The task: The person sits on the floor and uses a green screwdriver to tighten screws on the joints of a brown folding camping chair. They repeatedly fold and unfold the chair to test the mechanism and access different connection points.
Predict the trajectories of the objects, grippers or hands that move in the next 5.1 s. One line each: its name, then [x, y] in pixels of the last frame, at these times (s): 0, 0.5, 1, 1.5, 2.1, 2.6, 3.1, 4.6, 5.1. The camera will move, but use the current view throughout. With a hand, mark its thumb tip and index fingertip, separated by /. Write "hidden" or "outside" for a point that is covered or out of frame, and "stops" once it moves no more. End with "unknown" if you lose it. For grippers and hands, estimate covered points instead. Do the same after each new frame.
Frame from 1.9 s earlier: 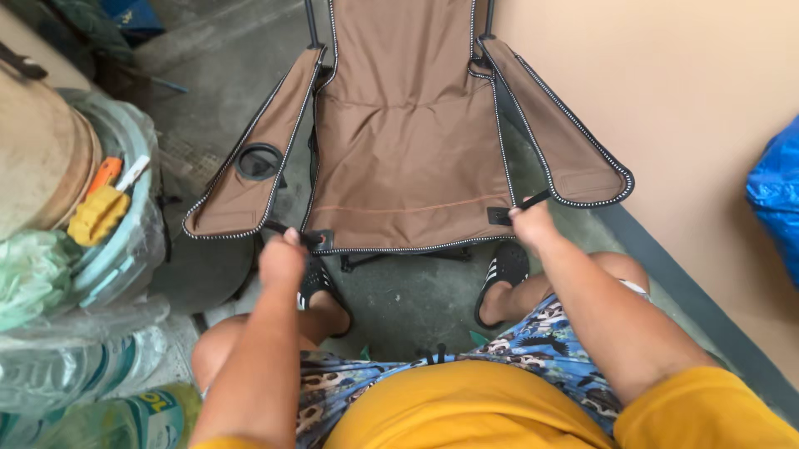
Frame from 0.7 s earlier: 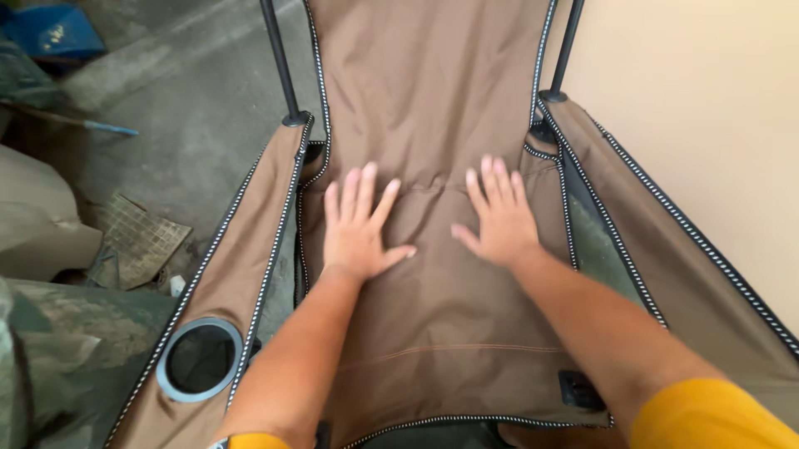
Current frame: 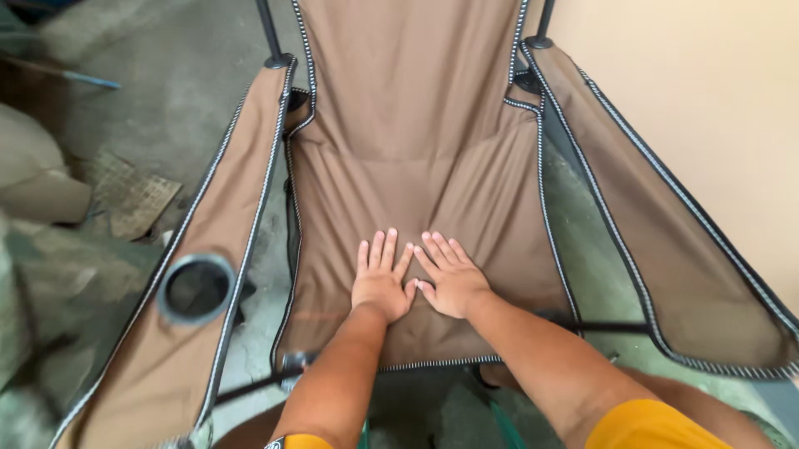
brown folding camping chair: [418, 200] [438, 211] [457, 202] [451, 211] [454, 260] [453, 268] [430, 253] [427, 201] [368, 301]
left hand: [415, 283]/[407, 246] [412, 392]/[417, 384] [295, 366]/[300, 350] [282, 399]/[291, 384] [509, 438]/[466, 419] outside outside [408, 426]/[319, 407] outside
right hand: [422, 283]/[418, 247] [480, 392]/[471, 381] [628, 316]/[627, 294] [658, 275]/[648, 275] [543, 411]/[543, 380] outside/[571, 448] [519, 257]/[521, 219] [533, 354]/[530, 307] [736, 414]/[736, 380]

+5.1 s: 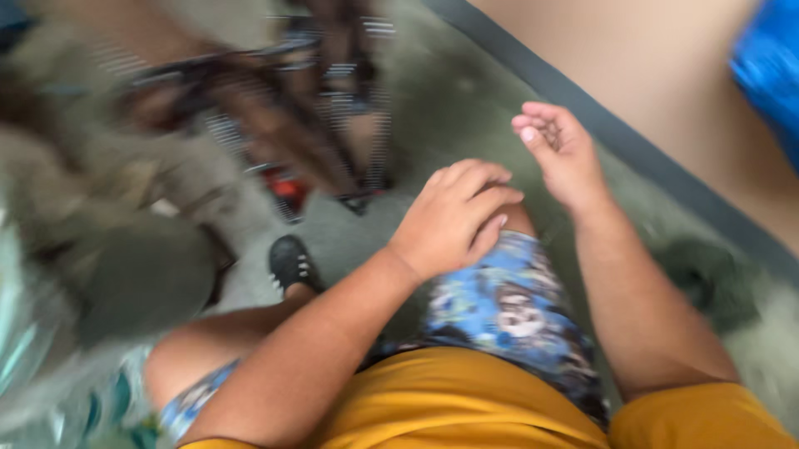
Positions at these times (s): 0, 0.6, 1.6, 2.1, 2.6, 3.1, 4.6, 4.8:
brown folding camping chair: [281, 100] [281, 100] [281, 100] [281, 100] [281, 100] [281, 100] [253, 53] [248, 62]
green-handled screwdriver: hidden hidden [531, 207] [561, 216] [529, 186] [613, 164] [373, 165] [364, 173]
left hand: [498, 226]/[516, 193] [594, 223]/[617, 188] [604, 219]/[614, 180] [579, 206]/[571, 163] [574, 201]/[558, 164] [525, 179]/[517, 158] [256, 85]/[231, 48] [228, 83]/[210, 43]
right hand: [527, 133]/[527, 114] [531, 252]/[537, 243] [539, 247]/[541, 245] [513, 197]/[518, 199] [516, 188]/[518, 193] [625, 176]/[600, 170] [400, 185]/[381, 178] [391, 190]/[371, 185]

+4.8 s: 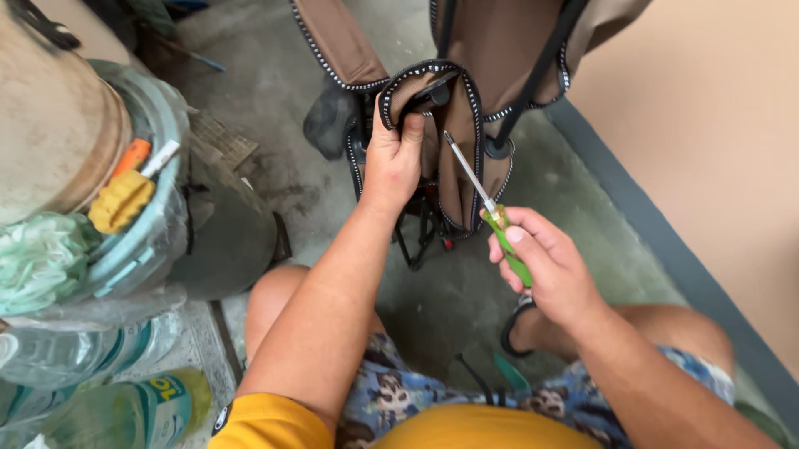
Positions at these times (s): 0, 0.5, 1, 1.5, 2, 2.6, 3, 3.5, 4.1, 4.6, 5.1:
brown folding camping chair: [443, 100] [426, 99] [398, 110] [414, 106] [406, 108] [413, 105] [414, 107] [412, 112] [414, 110] [412, 118] [430, 129]
green-handled screwdriver: [491, 210] [513, 221] [514, 235] [466, 207] [464, 198] [467, 199] [468, 201] [474, 195] [469, 195] [466, 203] [490, 221]
left hand: [422, 109]/[420, 79] [420, 132]/[409, 105] [375, 122]/[369, 100] [382, 139]/[389, 122] [364, 146]/[373, 111] [380, 150]/[389, 121] [393, 152]/[388, 133] [395, 149]/[390, 123] [400, 148]/[397, 119] [388, 164]/[378, 134] [417, 177]/[413, 142]
right hand: [511, 231]/[490, 221] [532, 239]/[505, 226] [541, 260]/[516, 241] [492, 235]/[471, 209] [495, 229]/[474, 203] [499, 223]/[474, 207] [502, 218]/[475, 206] [502, 190]/[476, 230] [483, 217]/[478, 201] [494, 216]/[472, 214] [520, 228]/[497, 249]

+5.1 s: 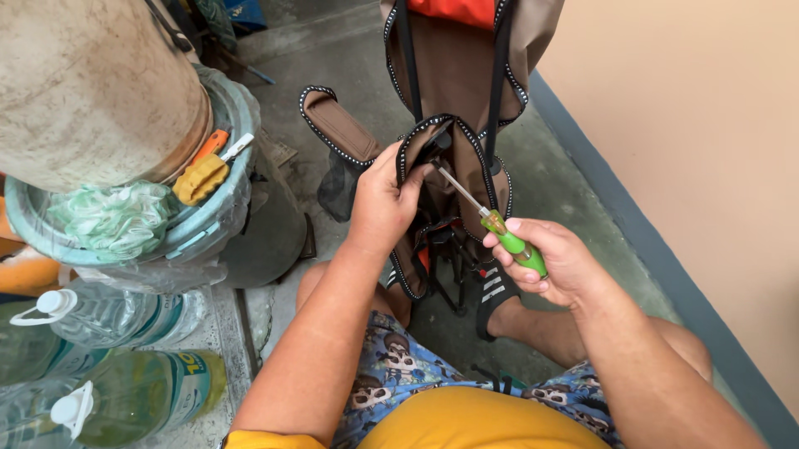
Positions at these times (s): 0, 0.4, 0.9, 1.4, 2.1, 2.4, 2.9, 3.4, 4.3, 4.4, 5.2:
right hand: [514, 223]/[492, 241] [498, 236]/[499, 226] [500, 234]/[480, 240] [491, 242]/[493, 220] [497, 233]/[486, 238] [510, 233]/[495, 234] [513, 222]/[495, 233] [490, 232]/[494, 221] [496, 244]/[505, 220] [489, 246]/[496, 222] [509, 239]/[487, 239]

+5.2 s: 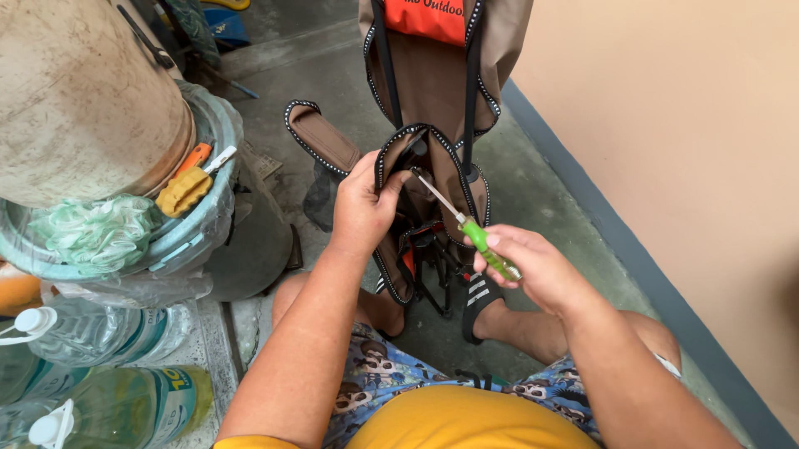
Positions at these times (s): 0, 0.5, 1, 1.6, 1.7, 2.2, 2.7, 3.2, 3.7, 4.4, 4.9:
brown folding camping chair: [422, 140] [424, 139] [407, 160] [416, 160] [415, 159] [418, 157] [422, 157] [418, 158] stops
green-handled screwdriver: [463, 221] [462, 221] [464, 207] [474, 218] [475, 215] [476, 222] [483, 226] [485, 218] [477, 222] stops
left hand: [406, 175]/[401, 150] [408, 175]/[405, 150] [393, 162]/[386, 142] [404, 172]/[397, 152] [406, 172]/[399, 152] [412, 174]/[407, 154] [417, 177]/[402, 158] [415, 177]/[406, 145] [410, 181]/[406, 147] [408, 181]/[400, 153] [408, 178]/[399, 154]
right hand: [488, 240]/[467, 240] [479, 253]/[471, 230] [492, 230]/[479, 220] [505, 235]/[485, 230] [504, 239]/[488, 225] [505, 237]/[483, 238] [514, 236]/[485, 245] [517, 237]/[497, 228] [509, 245]/[489, 236] [491, 265]/[485, 229] [489, 263]/[480, 229]

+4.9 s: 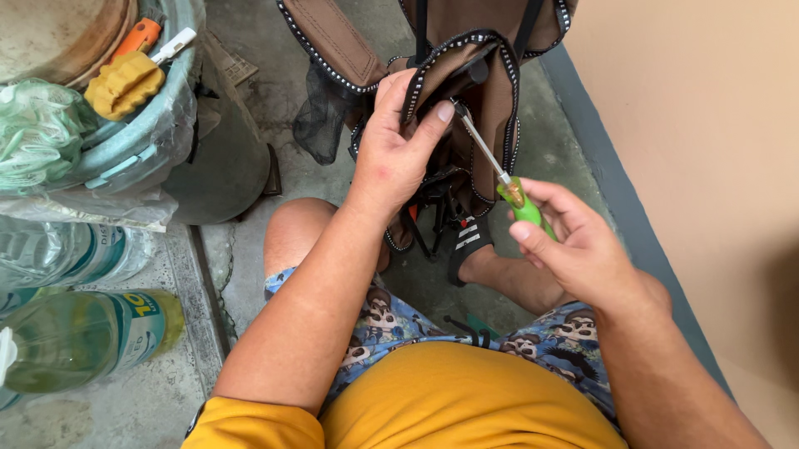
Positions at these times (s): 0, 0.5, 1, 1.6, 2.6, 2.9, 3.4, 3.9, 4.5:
brown folding camping chair: [452, 85] [448, 86] [450, 87] [442, 84] [478, 122] [504, 131] [455, 144] stops
green-handled screwdriver: [506, 180] [498, 179] [499, 183] [500, 199] [594, 269] [636, 267] [641, 295] [634, 339] [654, 326]
small silver screw: hidden hidden hidden [452, 130] [574, 232] [630, 224] [631, 244] hidden hidden
left hand: [449, 110]/[443, 75] [441, 113]/[426, 76] [437, 111]/[423, 86] [427, 119]/[382, 73] [492, 179]/[504, 165] [525, 181]/[531, 175] [595, 284]/[592, 248] [693, 287]/[685, 296] [615, 297]/[630, 282]
right hand: [519, 229]/[513, 188] [514, 221]/[508, 184] [512, 224]/[510, 185] [515, 238]/[512, 201] [611, 300]/[600, 267] [647, 298]/[639, 269] [647, 325]/[646, 299] [635, 367]/[636, 351] [624, 316]/[623, 314]

